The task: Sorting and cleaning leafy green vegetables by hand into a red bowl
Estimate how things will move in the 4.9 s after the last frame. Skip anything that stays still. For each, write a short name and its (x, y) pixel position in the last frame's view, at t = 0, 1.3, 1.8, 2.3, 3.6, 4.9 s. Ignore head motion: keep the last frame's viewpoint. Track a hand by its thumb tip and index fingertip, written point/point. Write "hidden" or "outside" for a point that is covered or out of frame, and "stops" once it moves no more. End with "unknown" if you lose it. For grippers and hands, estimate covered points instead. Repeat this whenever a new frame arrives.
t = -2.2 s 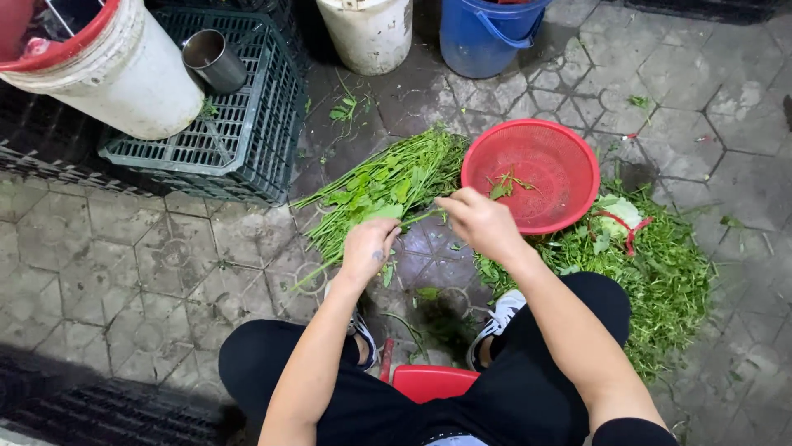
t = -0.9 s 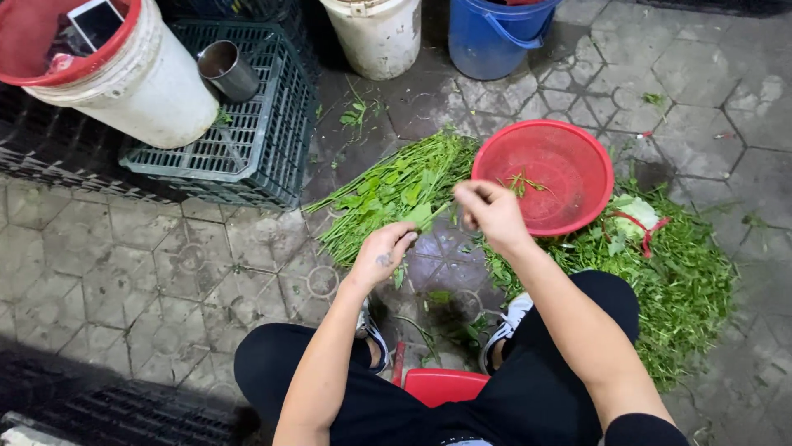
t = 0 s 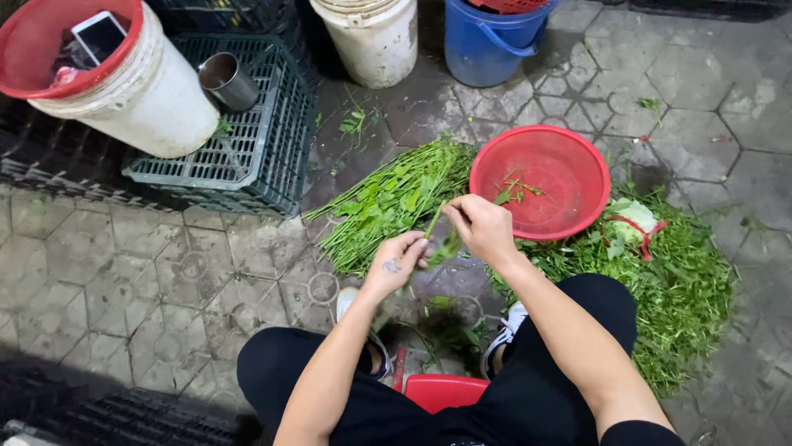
leafy green vegetable stem: (423, 242) (413, 233) (419, 213) (470, 305) hidden hidden
leafy green vegetable stem: hidden hidden hidden hidden (414, 220) (225, 74)
left hand: (424, 242)/(432, 238) (420, 240)/(418, 239) (426, 234)/(425, 224) (462, 322)/(465, 303) (418, 232)/(410, 236) (218, 83)/(243, 75)
right hand: (444, 208)/(445, 210) (433, 242)/(425, 233) (436, 211)/(436, 208) (553, 149)/(567, 133) (514, 182)/(514, 166) (397, 212)/(398, 189)

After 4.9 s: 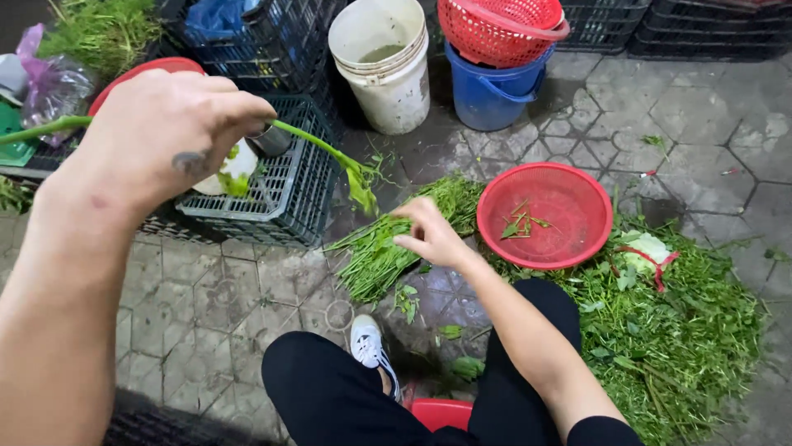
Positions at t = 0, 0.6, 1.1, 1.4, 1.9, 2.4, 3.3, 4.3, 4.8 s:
leafy green vegetable stem: (254, 121) (233, 159) (204, 151) (358, 212) (399, 226) (432, 241) (411, 243) (420, 243) (422, 239)
left hand: (249, 127)/(266, 122) (177, 172)/(225, 151) (179, 172)/(197, 157) (345, 222)/(355, 207) (384, 230)/(391, 224) (418, 248)/(425, 247) (409, 251)/(409, 247) (425, 247)/(430, 256) (426, 245)/(424, 244)
right hand: (396, 234)/(398, 215) (405, 219)/(405, 214) (450, 297)/(449, 292) (492, 226)/(491, 213) (465, 226)/(471, 212) (463, 229)/(457, 217) (452, 240)/(452, 238) (440, 227)/(439, 219) (445, 224)/(444, 222)

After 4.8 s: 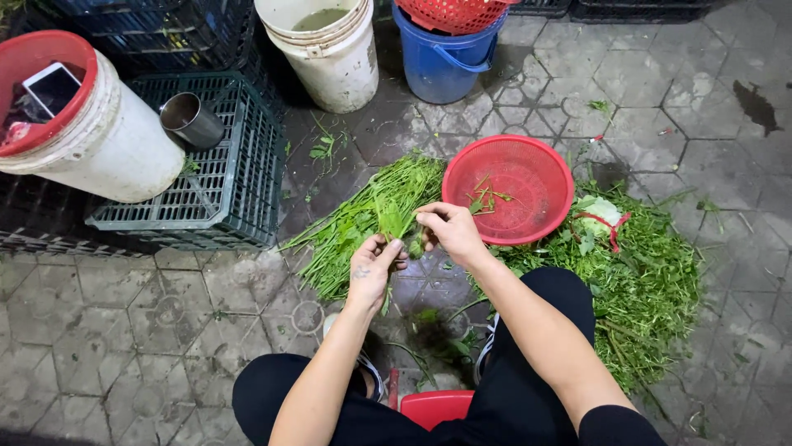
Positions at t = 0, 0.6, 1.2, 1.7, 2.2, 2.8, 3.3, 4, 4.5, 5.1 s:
leafy green vegetable stem: (394, 235) (379, 241) (384, 237) (343, 247) (309, 242) (398, 246) (410, 233) (286, 221) (260, 221) (374, 243)
left hand: (398, 241)/(396, 239) (383, 251)/(380, 246) (387, 246)/(382, 242) (345, 262)/(340, 251) (318, 250)/(309, 243) (402, 257)/(398, 254) (420, 237)/(409, 234) (292, 218)/(287, 222) (253, 220)/(252, 229) (381, 247)/(376, 239)
right hand: (417, 217)/(416, 214) (523, 146)/(523, 141) (415, 241)/(419, 198) (383, 278)/(390, 278) (481, 205)/(494, 167) (411, 223)/(410, 222) (418, 216)/(416, 221) (428, 345)/(424, 343) (435, 290)/(415, 279) (399, 239)/(391, 235)

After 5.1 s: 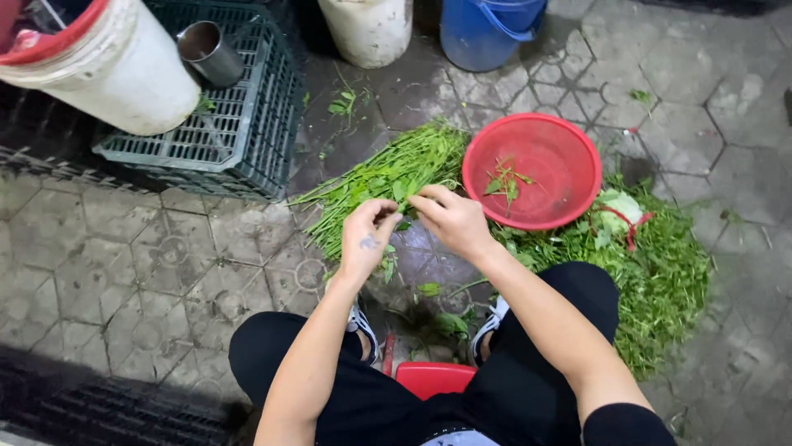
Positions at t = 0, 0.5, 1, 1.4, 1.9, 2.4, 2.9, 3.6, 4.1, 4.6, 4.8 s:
leafy green vegetable stem: (394, 211) (387, 232) (408, 215) (411, 212) (405, 225) (416, 227) (417, 234) (312, 191) (410, 238) (398, 224) (399, 226)
left hand: (400, 215)/(396, 207) (408, 231)/(407, 231) (408, 224)/(410, 218) (411, 222)/(413, 210) (404, 228)/(407, 216) (415, 233)/(417, 221) (417, 227)/(414, 224) (304, 179)/(304, 178) (424, 233)/(420, 225) (404, 231)/(402, 229) (404, 230)/(402, 223)
right hand: (420, 210)/(413, 204) (419, 233)/(418, 228) (419, 217)/(416, 211) (421, 206)/(424, 201) (559, 134)/(575, 128) (430, 225)/(428, 222) (421, 218)/(419, 209) (475, 310)/(473, 303) (417, 207)/(413, 200) (456, 198)/(450, 186) (436, 219)/(433, 211)

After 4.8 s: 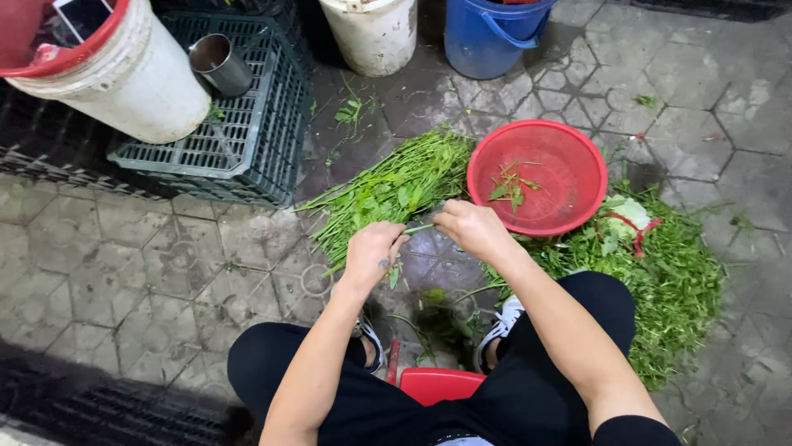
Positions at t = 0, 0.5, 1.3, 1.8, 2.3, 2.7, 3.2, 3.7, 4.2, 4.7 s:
leafy green vegetable stem: (402, 233) (417, 229) (421, 237) (431, 242) (358, 207) (364, 223) (414, 227) (451, 311) hidden hidden
left hand: (407, 237)/(405, 231) (419, 239)/(420, 229) (422, 246)/(423, 242) (433, 252)/(439, 250) (362, 204)/(366, 202) (371, 221)/(370, 228) (413, 234)/(411, 232) (441, 331)/(437, 325) (372, 263)/(373, 261) (380, 239)/(381, 241)
right hand: (438, 226)/(435, 218) (434, 198)/(431, 193) (574, 138)/(609, 126) (448, 205)/(447, 201) (429, 287)/(436, 283) (436, 261)/(444, 256) (431, 228)/(429, 223) (468, 310)/(467, 297) (465, 276)/(457, 249) (455, 259)/(450, 233)

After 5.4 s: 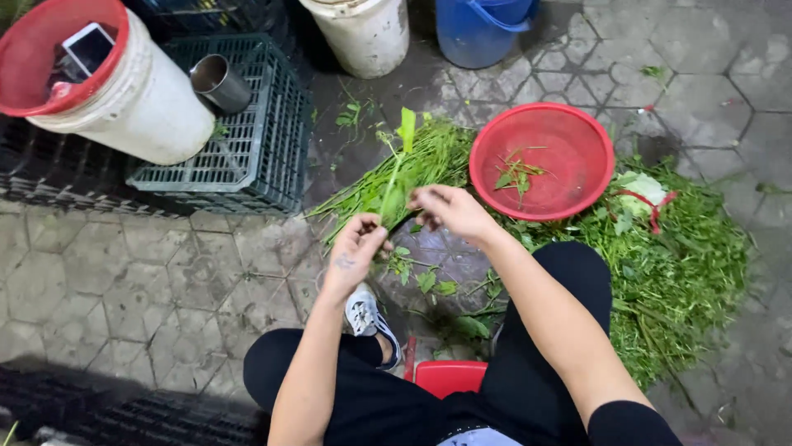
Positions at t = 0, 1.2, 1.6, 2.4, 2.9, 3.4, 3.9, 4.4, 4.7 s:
leafy green vegetable stem: (390, 198) (387, 211) (293, 233) (378, 220) (371, 233) (405, 225) (399, 224) (418, 231) (413, 253)
left hand: (382, 231)/(382, 223) (381, 217)/(389, 219) (291, 242)/(302, 243) (399, 225)/(396, 220) (384, 235)/(383, 239) (401, 230)/(406, 225) (396, 230)/(401, 226) (413, 239)/(420, 233) (415, 232)/(425, 228)
right hand: (421, 193)/(412, 194) (402, 196)/(417, 157) (449, 226)/(450, 220) (421, 218)/(422, 214) (434, 230)/(438, 224) (442, 180)/(439, 177) (523, 140)/(548, 117) (437, 189)/(432, 186) (426, 201)/(428, 202)

